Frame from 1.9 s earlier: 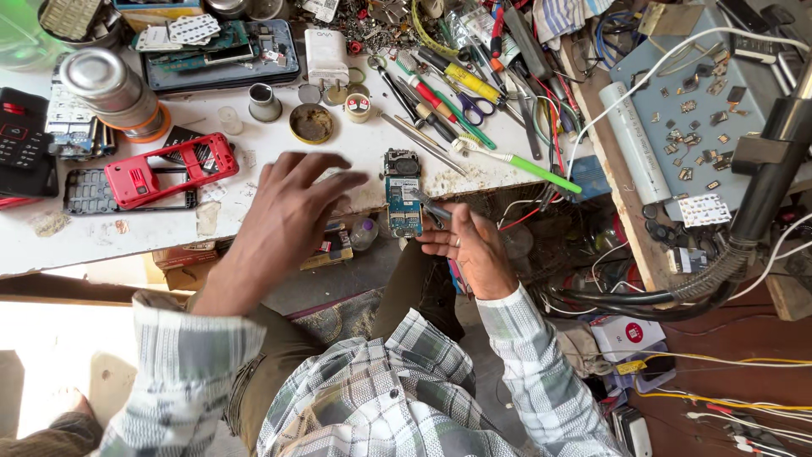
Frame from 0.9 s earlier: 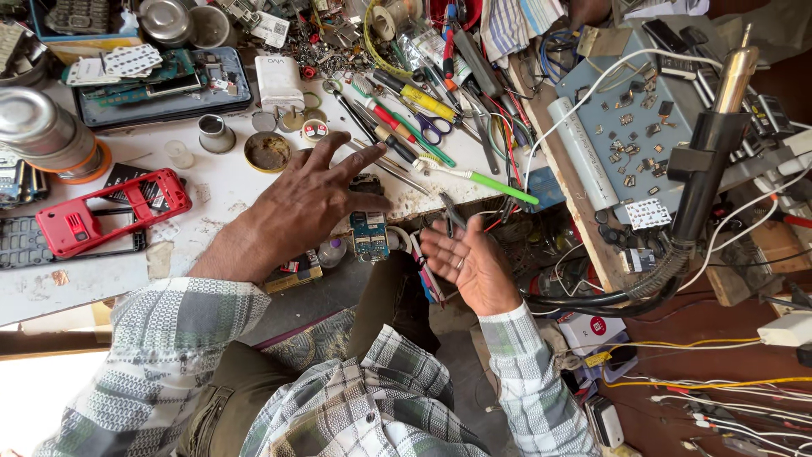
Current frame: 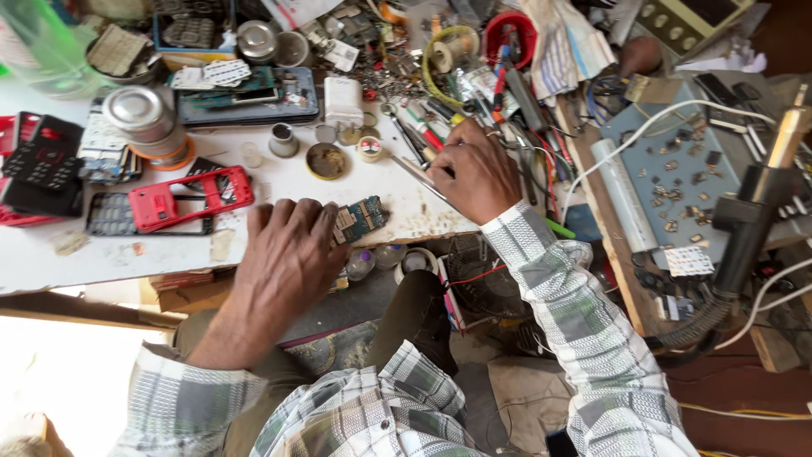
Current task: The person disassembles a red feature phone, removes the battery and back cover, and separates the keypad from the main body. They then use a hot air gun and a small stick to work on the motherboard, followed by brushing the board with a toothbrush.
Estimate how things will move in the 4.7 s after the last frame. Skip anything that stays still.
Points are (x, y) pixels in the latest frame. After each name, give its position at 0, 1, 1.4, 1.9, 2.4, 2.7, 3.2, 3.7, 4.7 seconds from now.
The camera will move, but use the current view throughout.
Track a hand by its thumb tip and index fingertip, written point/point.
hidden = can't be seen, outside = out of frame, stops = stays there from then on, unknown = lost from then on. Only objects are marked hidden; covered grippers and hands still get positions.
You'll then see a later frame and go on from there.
blue phone motherboard: (348, 225) (348, 229) (349, 243) stops
thin wooden stick: (421, 170) (441, 152) (425, 223) (403, 244) (400, 242) (399, 243) (400, 243) (398, 240) (399, 231)
left hand: (344, 251)/(328, 210) (348, 260)/(326, 215) (346, 279)/(330, 227) stops
right hand: (436, 171)/(441, 173) (445, 176)/(453, 172) (421, 229)/(428, 218) (394, 243)/(408, 235) (389, 245)/(403, 237) (389, 244)/(403, 238) (390, 246)/(403, 237) (391, 242)/(404, 235) (394, 234)/(407, 226)

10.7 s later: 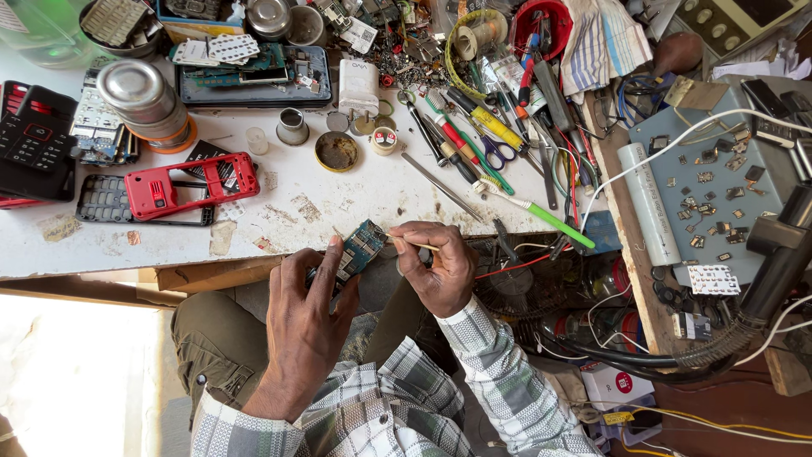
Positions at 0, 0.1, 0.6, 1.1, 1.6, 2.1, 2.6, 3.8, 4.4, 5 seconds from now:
blue phone motherboard: (354, 253) (353, 253) (355, 253) (354, 253) (354, 252) (355, 253) (355, 253) (354, 253) (341, 256) (353, 274)
thin wooden stick: (412, 242) (414, 245) (413, 243) (413, 244) (412, 242) (414, 240) (416, 239) (413, 242) (418, 196) (418, 196)
green and white toothbrush: (534, 211) (534, 211) (534, 211) (534, 211) (534, 211) (534, 211) (534, 211) (534, 211) (547, 216) (443, 274)
left hand: (355, 289)/(337, 239) (354, 290)/(337, 239) (355, 289)/(338, 238) (354, 290)/(337, 239) (353, 289)/(336, 238) (354, 291)/(337, 238) (354, 290)/(337, 239) (355, 290)/(337, 238) (340, 294)/(322, 238) (353, 307)/(328, 260)
right hand: (402, 247)/(415, 235) (403, 247)/(416, 234) (403, 246)/(417, 234) (404, 246)/(418, 234) (404, 244)/(417, 233) (403, 244)/(416, 233) (407, 244)/(419, 231) (404, 246)/(418, 235) (470, 194)/(487, 171) (461, 274)/(453, 264)

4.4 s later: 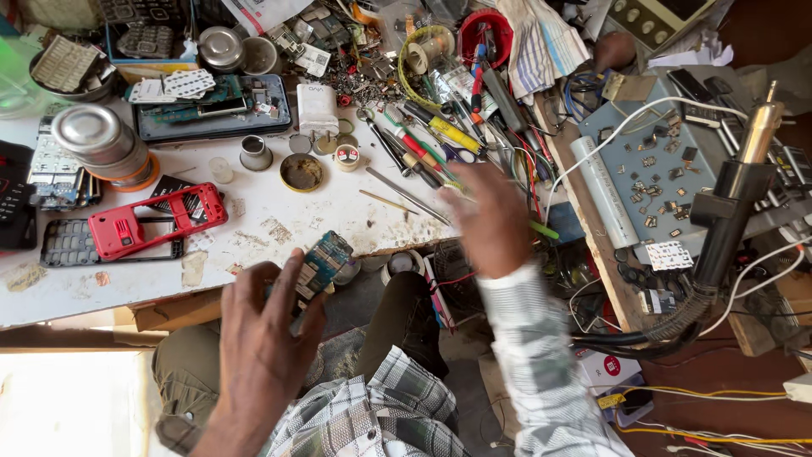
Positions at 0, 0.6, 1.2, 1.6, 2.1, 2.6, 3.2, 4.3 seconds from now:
blue phone motherboard: (317, 269) (330, 285) (328, 288) (324, 284) (323, 285) (315, 290) (327, 298) (310, 289)
green and white toothbrush: (507, 209) (417, 276) (442, 242) (425, 251) (430, 273) (441, 277) (392, 295) (406, 299)
left hand: (320, 306)/(297, 254) (334, 317)/(303, 274) (332, 323)/(304, 276) (331, 316)/(302, 265) (333, 311)/(302, 265) (326, 320)/(292, 275) (330, 322)/(301, 284) (322, 313)/(288, 277)
right hand: (435, 197)/(448, 174) (434, 273)/(425, 265) (444, 250)/(437, 234) (420, 250)/(419, 236) (421, 271)/(423, 258) (429, 274)/(432, 262) (389, 298)/(391, 285) (400, 295)/(404, 289)

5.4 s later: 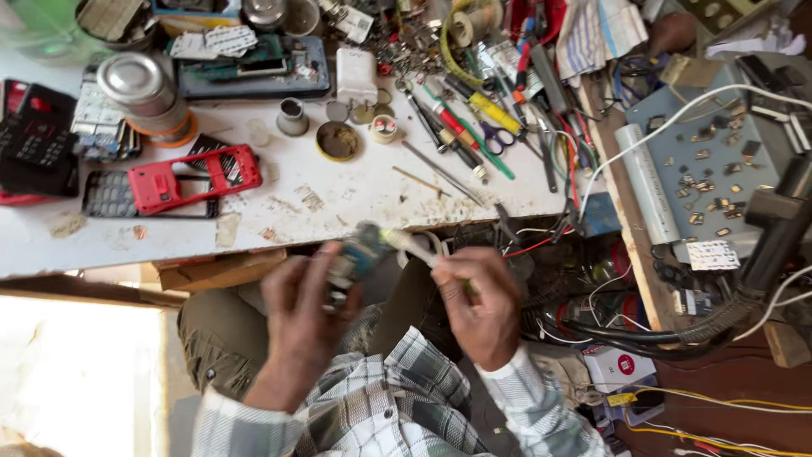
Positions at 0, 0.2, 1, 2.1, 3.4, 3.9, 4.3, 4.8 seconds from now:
blue phone motherboard: (351, 264) (356, 267) (344, 239) (348, 182) (349, 194) stops
thin wooden stick: (421, 182) (421, 182) hidden hidden (359, 124) stops
green and white toothbrush: (447, 270) (551, 186) hidden (506, 137) stops
striped white cloth: (599, 30) (599, 30) (599, 30) outside outside stops
left hand: (358, 290)/(335, 248) (354, 300)/(335, 246) (333, 272)/(336, 207) (327, 215)/(329, 156) (337, 214)/(317, 161) (349, 210)/(316, 162) (348, 211)/(314, 164) (349, 217)/(316, 167)
right hand: (450, 265)/(455, 259) (541, 188)/(542, 169) (489, 116)/(480, 109) outside (345, 127)/(346, 119) (342, 129)/(342, 119) (346, 122)/(350, 116) (343, 125)/(343, 116)

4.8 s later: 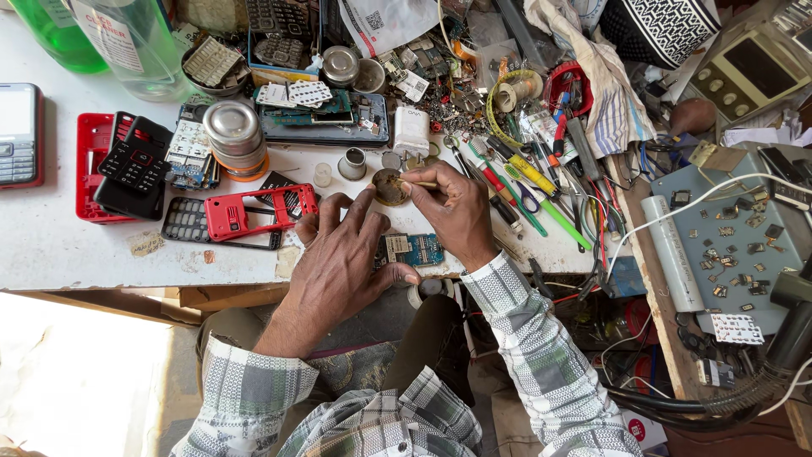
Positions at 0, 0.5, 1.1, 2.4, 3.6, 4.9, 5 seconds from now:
thin wooden stick: (420, 183) (426, 181) (442, 175) (453, 175) (424, 179) (486, 279) (485, 280)
left hand: (407, 273)/(381, 224) (406, 275)/(381, 220) (415, 284)/(384, 232) (417, 286)/(383, 230) (411, 280)/(378, 228) (395, 278)/(400, 234) (399, 277)/(405, 236)
right hand: (408, 186)/(408, 177) (415, 183)/(419, 179) (427, 178)/(437, 174) (439, 177)/(448, 172) (411, 181)/(416, 175) (482, 281)/(494, 267) (477, 282)/(488, 269)

